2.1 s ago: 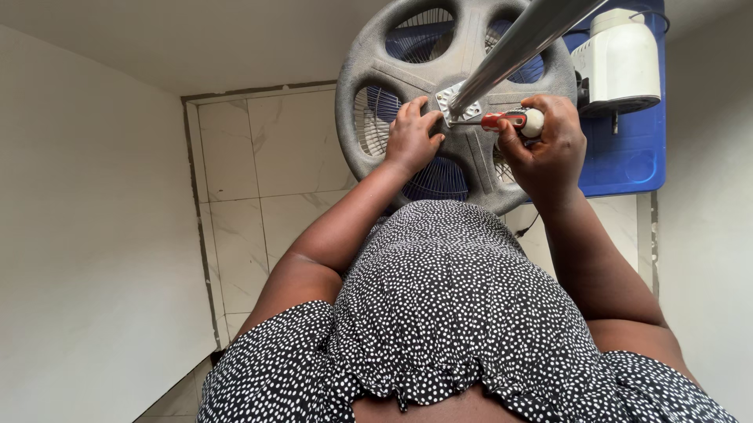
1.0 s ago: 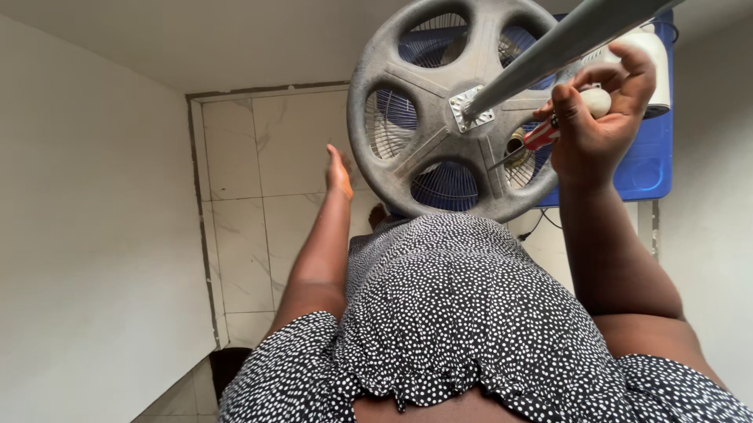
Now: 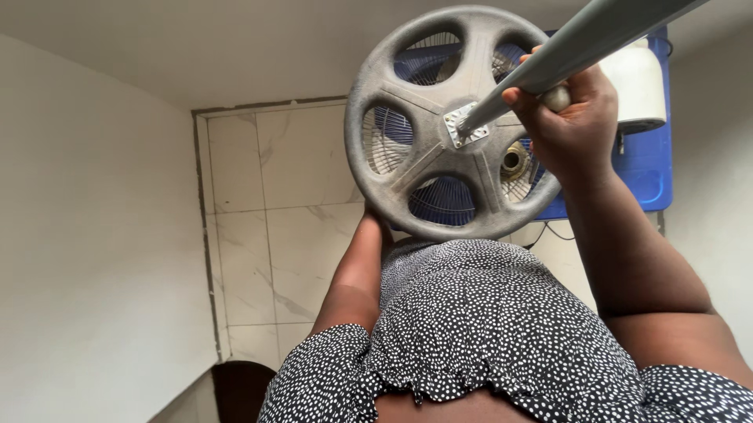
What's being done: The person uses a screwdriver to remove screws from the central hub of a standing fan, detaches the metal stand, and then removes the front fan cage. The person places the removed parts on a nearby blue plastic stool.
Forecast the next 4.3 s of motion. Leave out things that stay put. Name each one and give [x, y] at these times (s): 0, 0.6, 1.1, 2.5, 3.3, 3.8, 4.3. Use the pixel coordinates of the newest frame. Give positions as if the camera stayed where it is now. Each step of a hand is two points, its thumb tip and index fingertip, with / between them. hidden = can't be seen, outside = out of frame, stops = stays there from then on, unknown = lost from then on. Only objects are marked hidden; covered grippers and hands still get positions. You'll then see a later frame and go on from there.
red-handled screwdriver: [557, 99] [623, 67] [554, 99] [407, 172] [419, 167] [425, 171] [456, 215]
gray fan stand with round base: [465, 125] [515, 109] [471, 136] [373, 200] [397, 204] [396, 204] [388, 202]
blue plastic stool: [629, 159] [683, 129] [620, 153] [515, 182] [528, 169] [531, 204] [531, 204]
left hand: [383, 164]/[395, 159] [400, 167]/[406, 156] [377, 185]/[386, 170] [329, 204]/[340, 193] [343, 247]/[350, 240] [317, 266]/[317, 262] [400, 227]/[382, 209]
right hand: [509, 94]/[531, 68] [566, 65]/[588, 46] [503, 99]/[521, 86] [366, 184]/[380, 163] [386, 186]/[393, 163] [395, 185]/[395, 148] [462, 193]/[470, 170]

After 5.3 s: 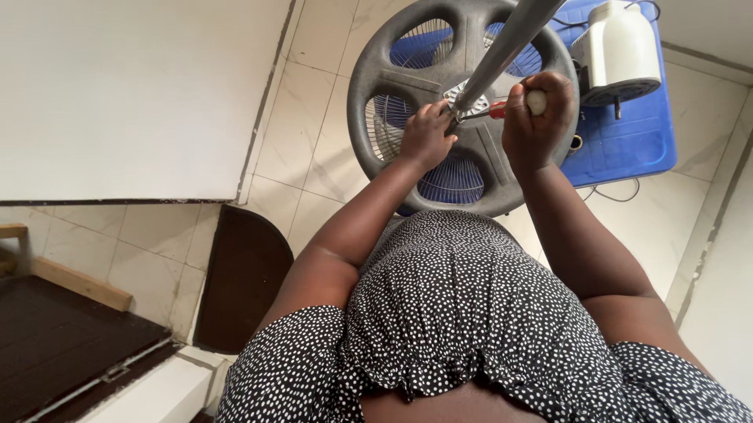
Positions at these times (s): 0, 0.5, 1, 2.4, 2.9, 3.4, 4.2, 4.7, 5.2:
red-handled screwdriver: [499, 110] [506, 93] [509, 89] hidden hidden hidden [503, 78] [506, 84] [509, 87]
gray fan stand with round base: [465, 102] [467, 94] [468, 91] [467, 93] [469, 91] [468, 94] [474, 90] stops
left hand: [455, 140]/[452, 113] [460, 130]/[456, 101] [462, 127]/[459, 97] [467, 116]/[461, 89] [475, 103]/[475, 61] [479, 113]/[478, 74] [490, 103]/[484, 71] [489, 108]/[479, 65] [493, 111]/[485, 66]
right hand: [520, 87]/[529, 84] [523, 67]/[534, 63] [522, 59]/[531, 55] [483, 86]/[500, 77] [512, 84]/[481, 73] [476, 100]/[483, 75] [510, 84]/[522, 64] [521, 83]/[527, 66] [512, 100]/[508, 78]

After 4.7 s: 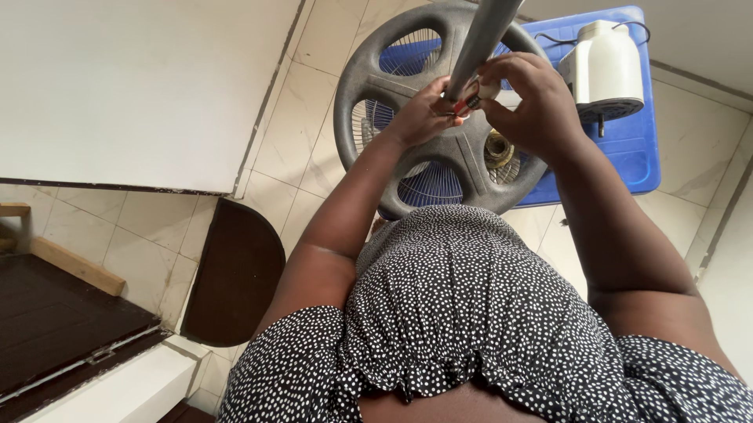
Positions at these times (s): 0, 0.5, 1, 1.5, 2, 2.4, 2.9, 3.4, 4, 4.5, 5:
red-handled screwdriver: [469, 101] [472, 104] [464, 116] [470, 117] [476, 118] [473, 118] [479, 105] [479, 114] [485, 110] [477, 126] [479, 121]
left hand: [465, 123]/[459, 80] [468, 127]/[464, 81] [468, 127]/[462, 87] [468, 125]/[466, 90] [462, 128]/[463, 93] [467, 129]/[465, 89] [464, 127]/[465, 89] [465, 130]/[463, 90] [454, 132]/[462, 98] [444, 139]/[449, 131] [445, 139]/[447, 131]
right hand: [484, 102]/[488, 85] [475, 117]/[471, 95] [473, 119]/[472, 106] [475, 121]/[467, 107] [472, 123]/[468, 97] [465, 133]/[464, 116] [461, 115]/[492, 81] [475, 127]/[479, 91] [468, 120]/[487, 89] [476, 135]/[473, 120] [467, 128]/[477, 104]

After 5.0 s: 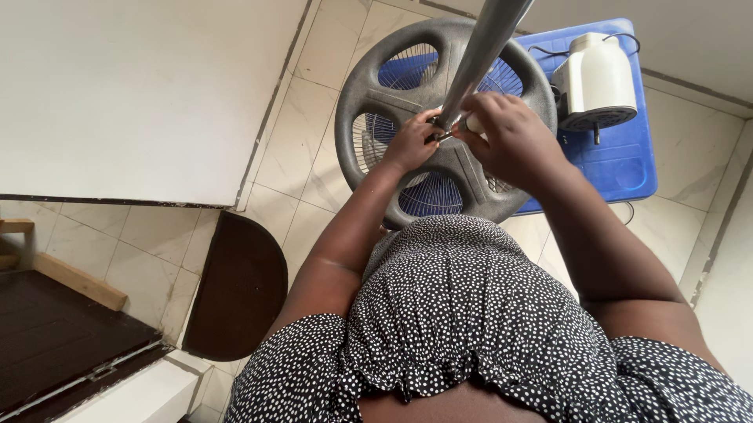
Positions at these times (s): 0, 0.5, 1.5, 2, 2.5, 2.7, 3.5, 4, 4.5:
red-handled screwdriver: [466, 126] [465, 129] [470, 129] [483, 128] [536, 133] [532, 149] [533, 146] [515, 142] [501, 140]
left hand: [438, 145]/[440, 137] [440, 145]/[439, 138] [435, 142]/[438, 135] [435, 144]/[440, 136] [444, 139]/[443, 133] [444, 141]/[439, 133] [438, 144]/[444, 140] [438, 137]/[437, 121] [442, 138]/[436, 132]
right hand: [455, 133]/[464, 110] [457, 140]/[458, 113] [463, 138]/[479, 107] [483, 130]/[498, 102] [577, 114]/[587, 107] [571, 137]/[580, 133] [580, 138]/[584, 136] [545, 134]/[555, 133] [522, 139]/[536, 137]

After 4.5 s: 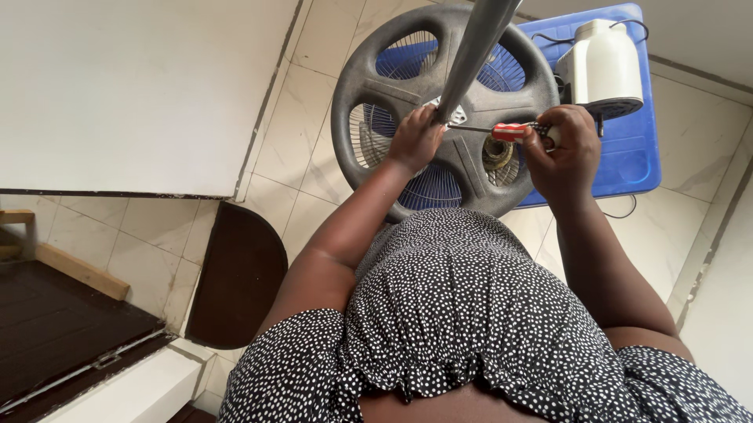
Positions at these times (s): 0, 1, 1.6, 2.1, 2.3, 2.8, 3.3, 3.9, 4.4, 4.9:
red-handled screwdriver: [506, 132] [536, 155] [570, 156] [599, 177] hidden hidden hidden hidden [623, 251] [619, 254]
small metal screw: hidden hidden [539, 138] [538, 138] [545, 141] [529, 139] [512, 130] [553, 149] [563, 170] [570, 184]
left hand: [445, 129]/[439, 122] [470, 131]/[474, 135] [532, 144]/[537, 137] [528, 130]/[540, 141] [530, 133]/[541, 147] [525, 136]/[526, 138] [508, 123]/[516, 140] [548, 135]/[559, 149] [561, 165]/[562, 171] [569, 179]/[564, 187]
right hand: [528, 131]/[542, 128] [584, 147]/[587, 143] [631, 133]/[635, 138] [613, 155]/[626, 148] [542, 155]/[558, 134] [528, 141]/[541, 139] [534, 168]/[560, 145] [579, 188]/[592, 186] [586, 194]/[600, 184] [581, 189]/[584, 183]

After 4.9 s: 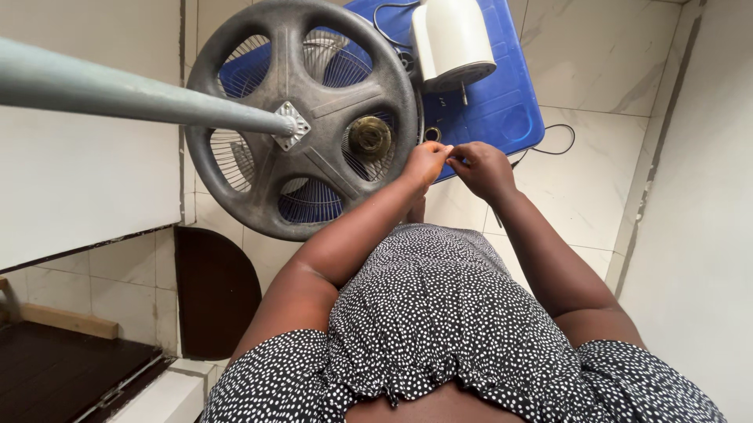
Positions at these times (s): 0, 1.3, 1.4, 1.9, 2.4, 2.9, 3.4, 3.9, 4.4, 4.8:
red-handled screwdriver: [497, 219] [485, 204] [485, 202] [464, 163] [422, 99] [385, 119] [389, 100] [368, 120] [355, 109] [345, 72]
gray fan stand with round base: [289, 125] [289, 125] [289, 125] [289, 125] [289, 125] [274, 112] [286, 99] [296, 98] [288, 91] [275, 61]
left hand: [453, 144]/[453, 153] [428, 154]/[432, 157] [423, 152]/[427, 155] [341, 147]/[349, 144] [284, 122]/[249, 113] [292, 106]/[275, 42] [299, 106]/[299, 65] [310, 102]/[303, 69] [304, 86]/[296, 79] [293, 47]/[285, 47]
right hand: [449, 161]/[452, 153] [444, 129]/[456, 125] [444, 131]/[455, 122] [462, 126]/[467, 94] [453, 77]/[453, 82] [423, 110]/[405, 120] [424, 110]/[404, 113] [373, 148]/[359, 126] [350, 143]/[348, 123] [334, 104]/[335, 88]

